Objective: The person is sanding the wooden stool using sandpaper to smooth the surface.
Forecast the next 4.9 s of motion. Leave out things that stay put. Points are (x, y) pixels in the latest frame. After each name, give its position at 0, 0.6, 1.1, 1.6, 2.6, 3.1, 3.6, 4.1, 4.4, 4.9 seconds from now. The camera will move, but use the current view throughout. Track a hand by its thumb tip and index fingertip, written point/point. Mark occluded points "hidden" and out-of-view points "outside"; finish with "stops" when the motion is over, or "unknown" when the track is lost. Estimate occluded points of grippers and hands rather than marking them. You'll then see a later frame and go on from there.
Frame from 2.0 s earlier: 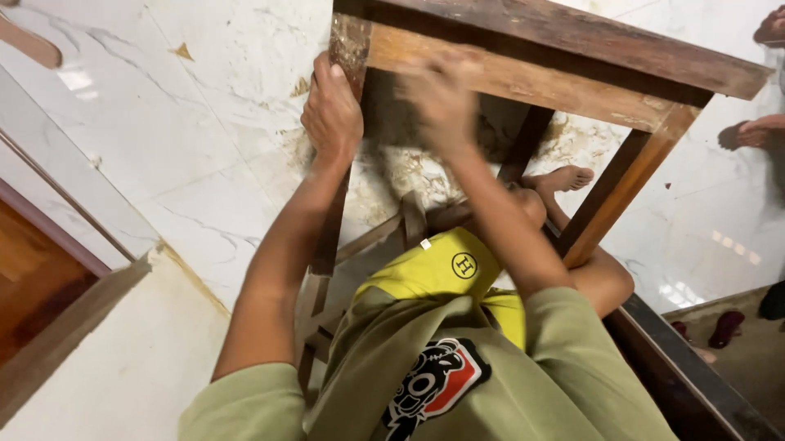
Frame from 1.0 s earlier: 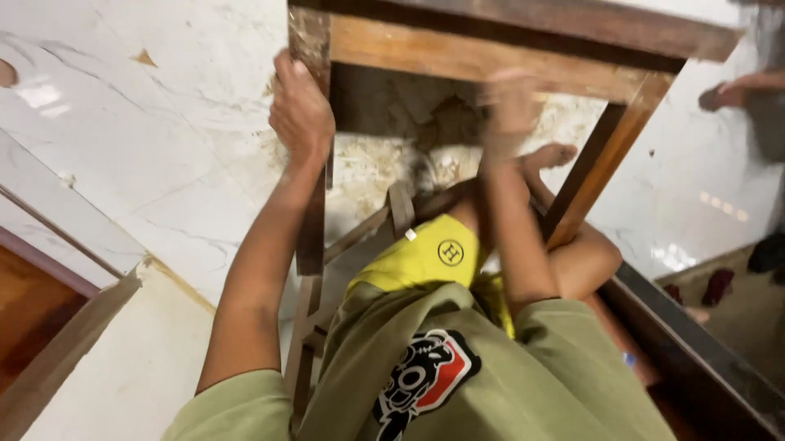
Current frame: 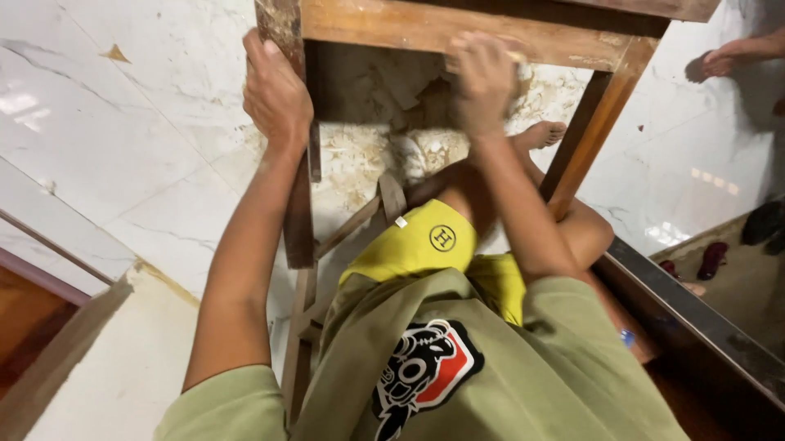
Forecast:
folded maroon sandpaper pad: (493, 53) (478, 58) (527, 54) (485, 63) (418, 17) (508, 26) (452, 20) (487, 36) (405, 22) (420, 25)
right hand: (482, 60)/(452, 39) (454, 52)/(448, 44) (528, 57)/(505, 45) (467, 62)/(454, 51) (383, 19)/(376, 40) (479, 14)/(470, 19) (430, 6)/(415, 4) (471, 23)/(451, 23) (386, 2)/(378, 13) (395, 16)/(379, 9)

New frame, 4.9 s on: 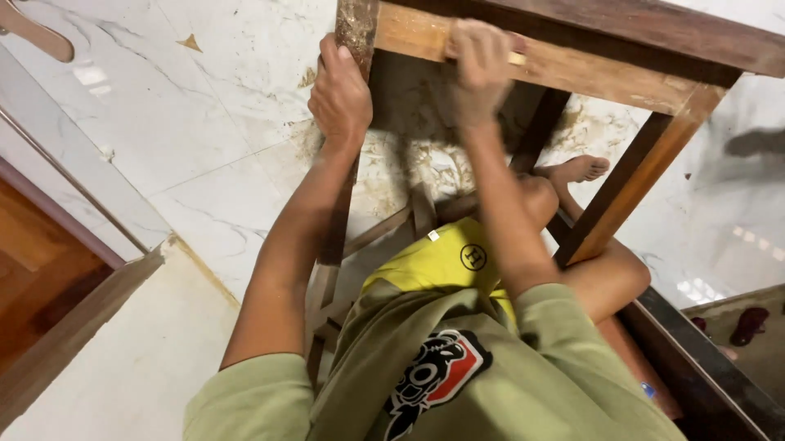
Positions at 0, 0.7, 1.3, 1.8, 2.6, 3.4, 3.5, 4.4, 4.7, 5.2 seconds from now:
folded maroon sandpaper pad: (491, 48) (480, 34) (418, 20) (468, 35) (489, 40) (617, 78) (641, 87) (658, 119) (696, 109) (648, 167)
left hand: (344, 52)/(329, 37) (346, 50)/(333, 35) (344, 51)/(331, 35) (343, 49)/(330, 34) (347, 48)/(335, 32) (370, 47)/(354, 38) (370, 49)/(355, 39) (366, 45)/(355, 34) (361, 42)/(341, 26) (343, 80)/(347, 65)
right hand: (469, 37)/(454, 28) (426, 36)/(457, 16) (382, 9)/outside (442, 22)/(429, 8) (457, 38)/(444, 38) (602, 74)/(601, 55) (637, 86)/(627, 67) (640, 122)/(670, 103) (678, 122)/(681, 100) (637, 170)/(647, 153)

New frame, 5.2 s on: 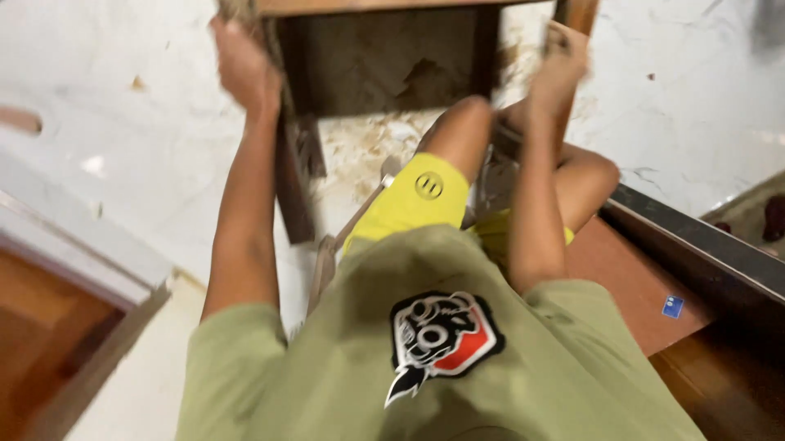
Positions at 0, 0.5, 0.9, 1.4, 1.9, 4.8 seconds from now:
folded maroon sandpaper pad: (558, 39) (538, 173) (506, 184) (492, 190) (498, 185) hidden
small torn sandpaper piece: hidden hidden hidden (336, 306) (336, 225) outside
left hand: (229, 30)/(236, 20) (333, 262)/(330, 242) (347, 300)/(350, 280) (327, 303)/(325, 289) (331, 221)/(323, 213) unknown
right hand: (551, 47)/(551, 25) (565, 162)/(563, 163) (531, 168)/(527, 168) (510, 170)/(501, 168) (510, 181)/(524, 166) outside

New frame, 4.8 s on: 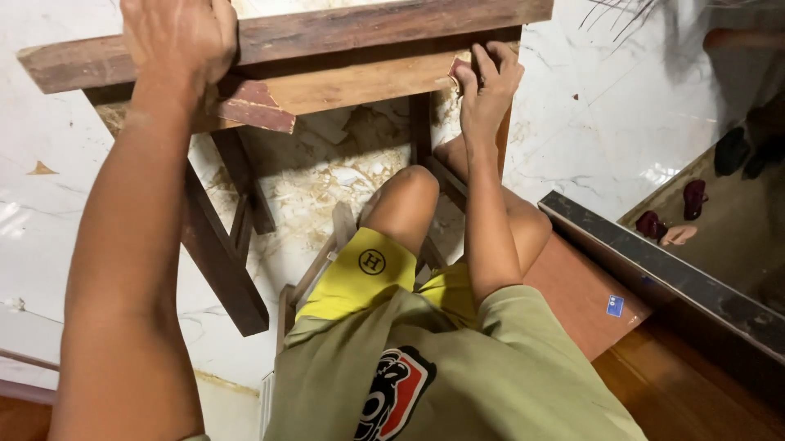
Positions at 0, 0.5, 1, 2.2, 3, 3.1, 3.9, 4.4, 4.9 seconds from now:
small torn sandpaper piece: (461, 71) (460, 72) (457, 66) (435, 79) (430, 88) (419, 89) (478, 70) (481, 71) (478, 83)
right hand: (462, 62)/(471, 47) (465, 62)/(475, 63) (466, 54)/(458, 58) (476, 75)/(476, 59) (448, 84)/(440, 84) (443, 92)/(435, 85) (488, 66)/(493, 81) (432, 85)/(492, 65) (485, 79)/(486, 68)

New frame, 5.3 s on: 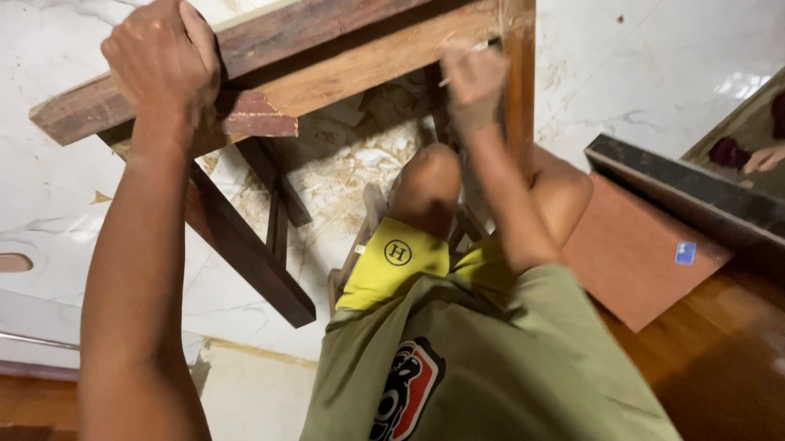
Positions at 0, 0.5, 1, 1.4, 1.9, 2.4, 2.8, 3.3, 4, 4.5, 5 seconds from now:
small torn sandpaper piece: (456, 54) (464, 50) (491, 44) (469, 49) (479, 46) (492, 42) (462, 55) (464, 56) (484, 49) (460, 57) (451, 66)
right hand: (486, 48)/(479, 53) (470, 62)/(458, 40) (483, 43)/(483, 43) (473, 53)/(469, 55) (486, 58)/(473, 45) (481, 43)/(475, 43) (460, 45)/(463, 55) (474, 50)/(462, 54) (497, 51)/(478, 53) (484, 63)/(471, 66) (475, 63)/(460, 75)

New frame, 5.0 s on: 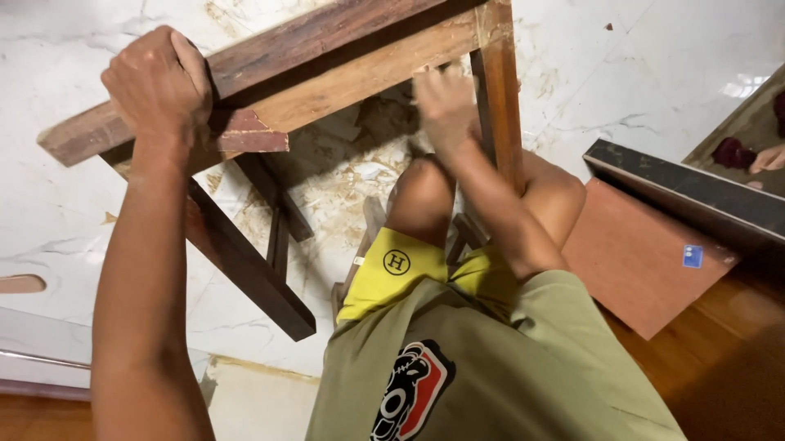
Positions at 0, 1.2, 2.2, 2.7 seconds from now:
small torn sandpaper piece: (427, 76) (453, 66) (439, 37) (430, 45)
left hand: (168, 39)/(173, 75) (175, 35)/(171, 73) (174, 37)/(172, 71) (184, 33)/(175, 79)
right hand: (450, 72)/(437, 85) (464, 64)/(452, 77) (457, 37)/(447, 40) (456, 43)/(439, 58)

